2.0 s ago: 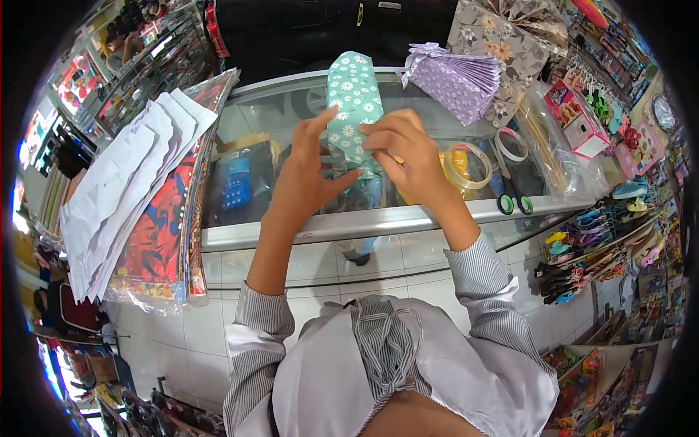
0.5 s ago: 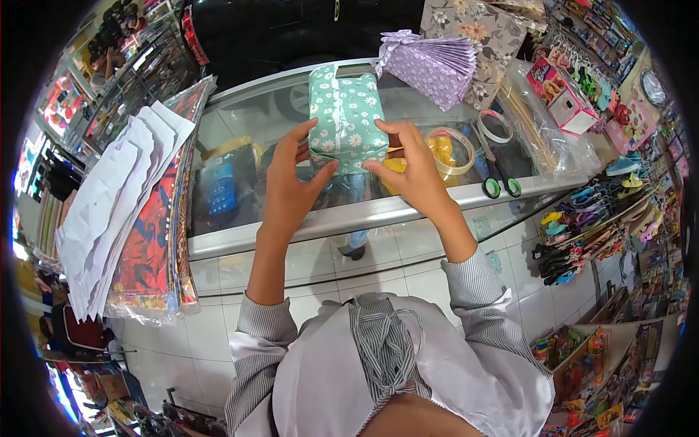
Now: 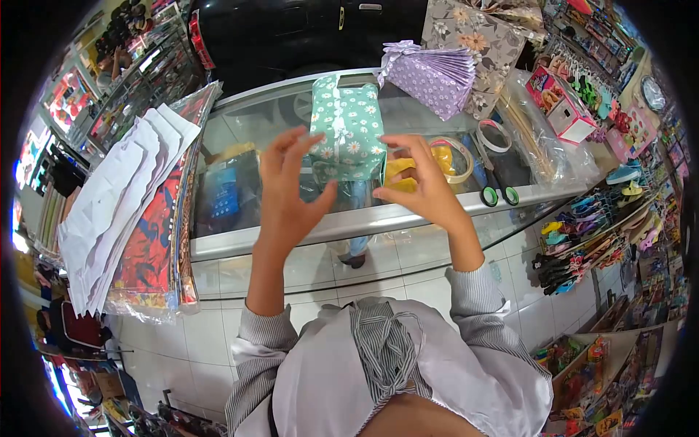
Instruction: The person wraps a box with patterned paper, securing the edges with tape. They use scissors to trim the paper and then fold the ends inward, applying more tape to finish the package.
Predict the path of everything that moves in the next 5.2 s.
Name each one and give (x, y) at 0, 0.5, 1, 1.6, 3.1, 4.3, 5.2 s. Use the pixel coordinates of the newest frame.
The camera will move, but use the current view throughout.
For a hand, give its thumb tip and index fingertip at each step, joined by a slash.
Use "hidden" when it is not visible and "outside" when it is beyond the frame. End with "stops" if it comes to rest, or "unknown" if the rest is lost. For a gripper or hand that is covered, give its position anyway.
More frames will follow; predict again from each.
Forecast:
box wrapped in green daisy paper: (347, 129) (353, 122) (337, 120) (334, 137) (358, 151) (355, 151) (344, 135)
left hand: (330, 179)/(318, 135) (361, 172)/(359, 136) (334, 171)/(328, 159) (341, 183)/(331, 176) (384, 229)/(379, 231) (386, 223)/(383, 217) (350, 137)/(346, 124)
right hand: (378, 192)/(382, 143) (401, 164)/(406, 147) (365, 157)/(360, 140) (359, 184)/(353, 164) (404, 231)/(404, 221) (399, 228)/(399, 208) (370, 142)/(373, 123)

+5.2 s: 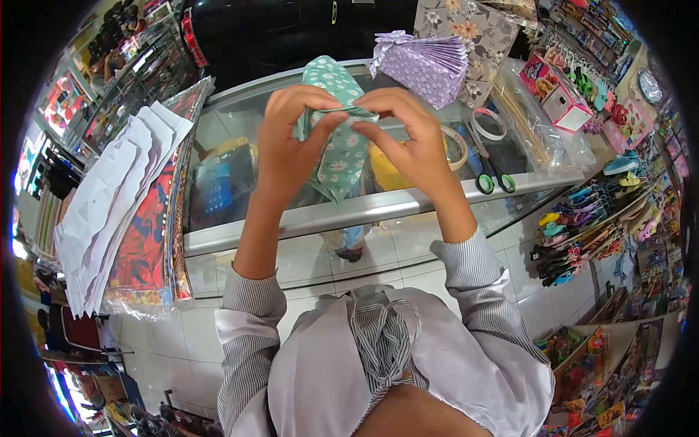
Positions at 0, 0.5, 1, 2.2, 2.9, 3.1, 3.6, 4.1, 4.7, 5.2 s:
roll of clear tape: (449, 147) (449, 147) (449, 147) (449, 147) (432, 157) (449, 176) (475, 193) (472, 176) (445, 150) (445, 152)
left hand: (340, 124)/(336, 111) (314, 152)/(317, 130) (317, 146)/(327, 118) (325, 168)/(297, 128) (394, 222)/(369, 184) (439, 211)/(420, 171) (456, 224)/(453, 214) (429, 226)/(428, 229) (372, 213)/(376, 212) (372, 208)/(368, 216)
right hand: (361, 128)/(363, 108) (343, 142)/(327, 139) (358, 156)/(347, 119) (349, 157)/(361, 116) (449, 192)/(448, 183) (462, 219)/(461, 208) (481, 233)/(483, 221) (464, 211)/(473, 198) (443, 181)/(440, 168) (502, 179)/(510, 171)

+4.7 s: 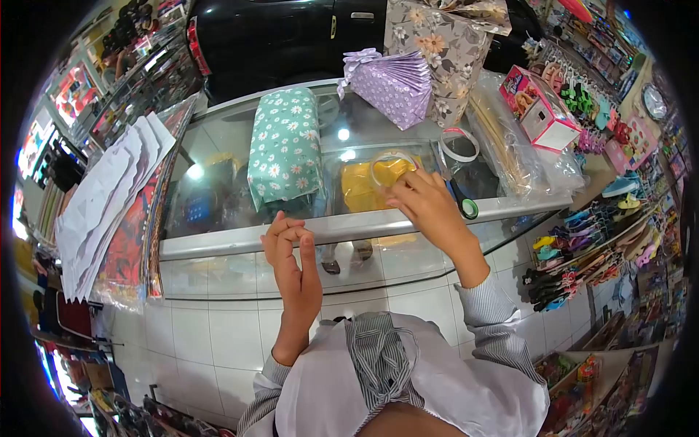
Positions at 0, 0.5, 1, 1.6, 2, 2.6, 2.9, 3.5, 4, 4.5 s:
black and green scissors: (451, 187) (452, 190) (471, 204) (379, 246) (378, 245) (380, 244) (388, 247) (445, 249) (438, 168) (444, 179)
strip of clear tape: hidden hidden hidden (325, 221) (321, 221) (329, 210) (334, 191) (285, 218) (253, 238) (271, 248)
left hand: (304, 237)/(310, 236) (310, 232)/(303, 239) (306, 227)/(300, 236) (308, 230)/(299, 238) (303, 228)/(296, 235) (304, 215)/(305, 221) (299, 197)/(304, 205) (265, 223)/(270, 229) (245, 240)/(227, 243) (238, 243)/(226, 247)
right hand: (390, 206)/(388, 193) (461, 204)/(474, 196) (472, 225)/(482, 211) (402, 273)/(370, 275) (397, 272)/(369, 275) (410, 268)/(369, 274) (418, 268)/(377, 277) (452, 293)/(434, 255) (437, 200)/(439, 184) (299, 247)/(296, 247)

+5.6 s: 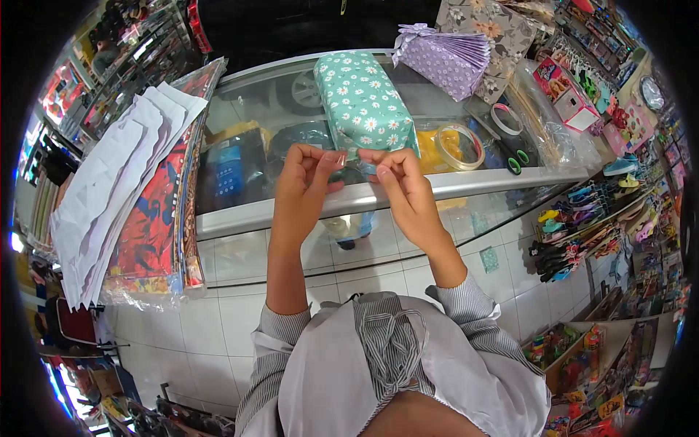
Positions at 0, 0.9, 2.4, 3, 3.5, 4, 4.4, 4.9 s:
box wrapped in green daisy paper: (364, 105) (364, 105) (367, 99) (373, 99) (392, 94) (386, 91) (382, 93) (376, 92)
strip of clear tape: (352, 161) (355, 153) (354, 146) (362, 148) (395, 139) (397, 134) (394, 139) hidden
left hand: (329, 152)/(327, 155) (342, 151)/(335, 155) (344, 145)/(332, 120) (347, 148)/(354, 134) (377, 133)/(377, 122) (377, 133)/(380, 127) (386, 147)/(375, 133) (372, 147)/(375, 134)
right hand: (382, 169)/(379, 168) (361, 159)/(392, 167) (366, 153)/(392, 164) (374, 160)/(401, 169) (402, 154)/(430, 167) (414, 142)/(436, 154) (405, 150)/(427, 155) (419, 155)/(434, 155)

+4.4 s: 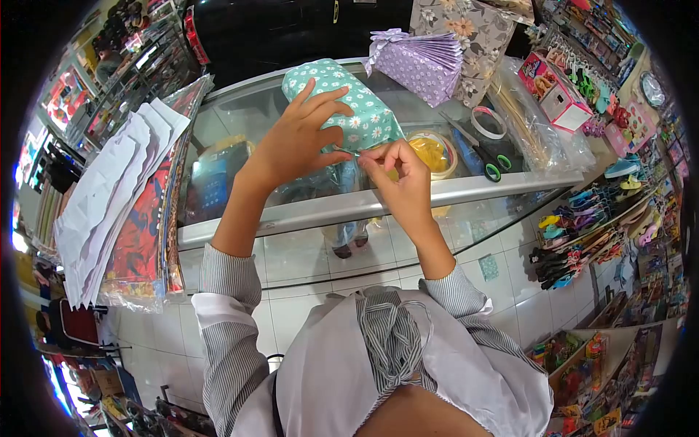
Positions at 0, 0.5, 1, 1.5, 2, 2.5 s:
left hand: (344, 160)/(330, 147) (330, 162)/(333, 148) stops
right hand: (364, 163)/(385, 167) (376, 167)/(393, 166) (377, 171)/(392, 176) (360, 194)/(377, 198) (344, 204)/(359, 208) (338, 202)/(352, 206)

